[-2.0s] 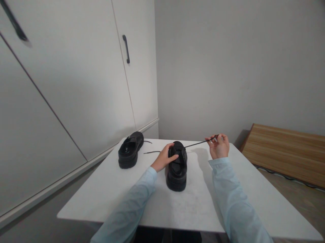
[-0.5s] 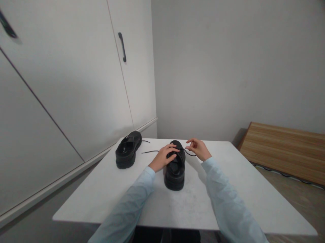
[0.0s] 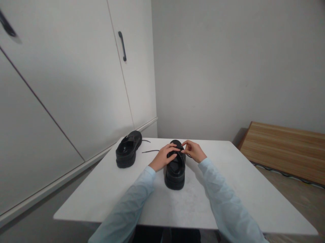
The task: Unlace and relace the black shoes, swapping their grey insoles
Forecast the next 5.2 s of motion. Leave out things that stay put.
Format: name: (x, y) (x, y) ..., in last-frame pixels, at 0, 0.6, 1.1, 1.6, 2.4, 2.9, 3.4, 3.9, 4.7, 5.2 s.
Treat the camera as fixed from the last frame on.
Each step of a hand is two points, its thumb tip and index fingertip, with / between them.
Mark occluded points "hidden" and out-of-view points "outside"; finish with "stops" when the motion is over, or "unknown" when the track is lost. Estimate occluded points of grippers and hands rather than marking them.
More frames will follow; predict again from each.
black shoelace: (183, 151) (182, 152) (181, 151) (180, 151) (170, 148) (168, 149) (168, 149) (167, 151) (169, 153) (170, 153)
left hand: (177, 155)/(180, 151) (177, 155)/(179, 150) (177, 155)/(180, 152) (177, 152)/(178, 152) (154, 136)/(154, 138) (151, 135)/(150, 136) (145, 134)/(145, 135) (162, 143)/(162, 144) (172, 152)/(172, 151) (172, 150)/(172, 151)
right hand: (181, 151)/(182, 147) (179, 150)/(180, 148) (178, 150)/(179, 148) (178, 152)/(179, 148) (178, 157)/(177, 144) (178, 156)/(177, 144) (178, 156)/(177, 144) (178, 156)/(177, 147) (175, 155)/(173, 154) (175, 154)/(175, 154)

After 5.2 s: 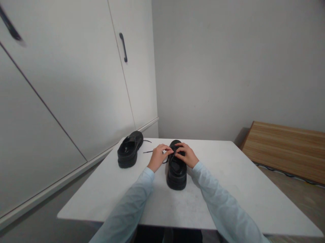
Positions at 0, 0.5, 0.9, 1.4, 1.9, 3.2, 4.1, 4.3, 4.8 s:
black shoelace: (171, 154) (169, 153) (173, 152) (174, 152) (174, 153) (177, 150) (177, 153) stops
left hand: (173, 150)/(172, 152) (156, 147)/(159, 146) (155, 152)/(157, 148) (155, 149)/(152, 151) (165, 155)/(160, 155) (167, 144)/(175, 146) (169, 146)/(172, 149) (170, 147)/(171, 149) (174, 150)/(176, 149)
right hand: (175, 154)/(175, 155) (177, 151)/(177, 153) (185, 143)/(185, 146) (193, 139)/(191, 142) (187, 147)/(186, 150) (173, 154)/(173, 149) (185, 143)/(187, 143) (185, 144)/(188, 144) (185, 145)/(188, 146)

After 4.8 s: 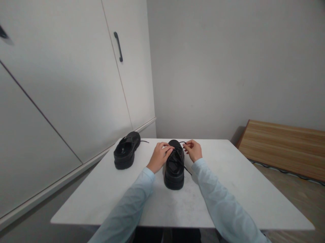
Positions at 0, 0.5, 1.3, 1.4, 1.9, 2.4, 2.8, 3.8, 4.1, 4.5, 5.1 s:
left hand: (172, 149)/(174, 148) (174, 149)/(176, 149) (177, 149)/(175, 151) (176, 149)/(175, 151) (177, 150)/(177, 151) (177, 150)/(177, 151) (173, 140)/(171, 141) (137, 127)/(136, 129) (139, 127)/(138, 129) (134, 126)/(134, 129) (154, 136)/(153, 132)
right hand: (182, 144)/(186, 145) (182, 147)/(184, 148) (182, 148)/(184, 152) (182, 148)/(184, 152) (181, 148)/(183, 152) (184, 147)/(184, 149) (185, 146)/(186, 147) (182, 148)/(181, 149) (181, 146)/(182, 148) (177, 146)/(177, 148) (176, 147)/(173, 150)

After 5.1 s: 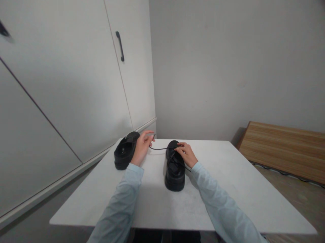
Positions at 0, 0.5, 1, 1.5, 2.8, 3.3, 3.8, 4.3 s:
black shoelace: (172, 151) (173, 152) (174, 153) (174, 153) (178, 152) stops
left hand: (154, 136)/(154, 133) (167, 149)/(168, 150) (170, 151)/(171, 152) (172, 149)/(171, 152) (177, 157)/(172, 143) (175, 157)/(171, 144) (174, 157)/(171, 146) (175, 157)/(173, 146)
right hand: (177, 148)/(173, 151) (177, 148)/(173, 151) (177, 148)/(173, 150) (176, 149)/(173, 151) (183, 142)/(181, 145) (200, 134)/(198, 138) (210, 132)/(208, 137) (184, 145)/(186, 148)

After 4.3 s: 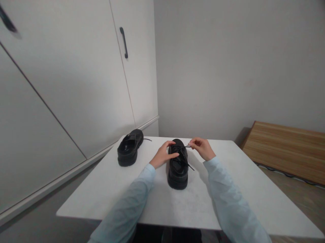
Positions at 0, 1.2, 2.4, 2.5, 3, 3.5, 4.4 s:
left hand: (178, 155)/(176, 144) (183, 155)/(183, 153) (171, 141)/(170, 144) (171, 142)/(170, 145) (174, 149)/(171, 151) (169, 141)/(168, 144) (173, 145)/(173, 146)
right hand: (188, 143)/(189, 146) (181, 150)/(182, 149) (181, 158)/(180, 141) (181, 158)/(180, 141) (181, 158)/(180, 142) (184, 145)/(183, 146) (184, 145)/(186, 146)

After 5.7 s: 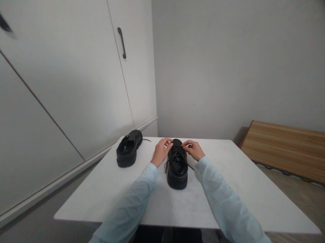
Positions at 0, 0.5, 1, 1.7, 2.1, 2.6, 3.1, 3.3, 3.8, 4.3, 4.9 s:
left hand: (172, 145)/(173, 142) (176, 147)/(175, 148) (174, 145)/(173, 147) (173, 146)/(174, 146) (171, 147)/(172, 148) (167, 149)/(168, 150) (169, 148)/(170, 148) (171, 145)/(173, 143) (178, 151)/(177, 150) (173, 148)/(172, 149) (174, 148)/(175, 149)
right hand: (183, 147)/(182, 147) (179, 147)/(181, 148) (181, 145)/(184, 147) (183, 147)/(184, 145) (186, 148)/(185, 149) (188, 152)/(187, 153) (186, 151)/(186, 152) (183, 145)/(182, 146) (179, 148)/(181, 150) (182, 146)/(185, 149) (181, 145)/(183, 146)

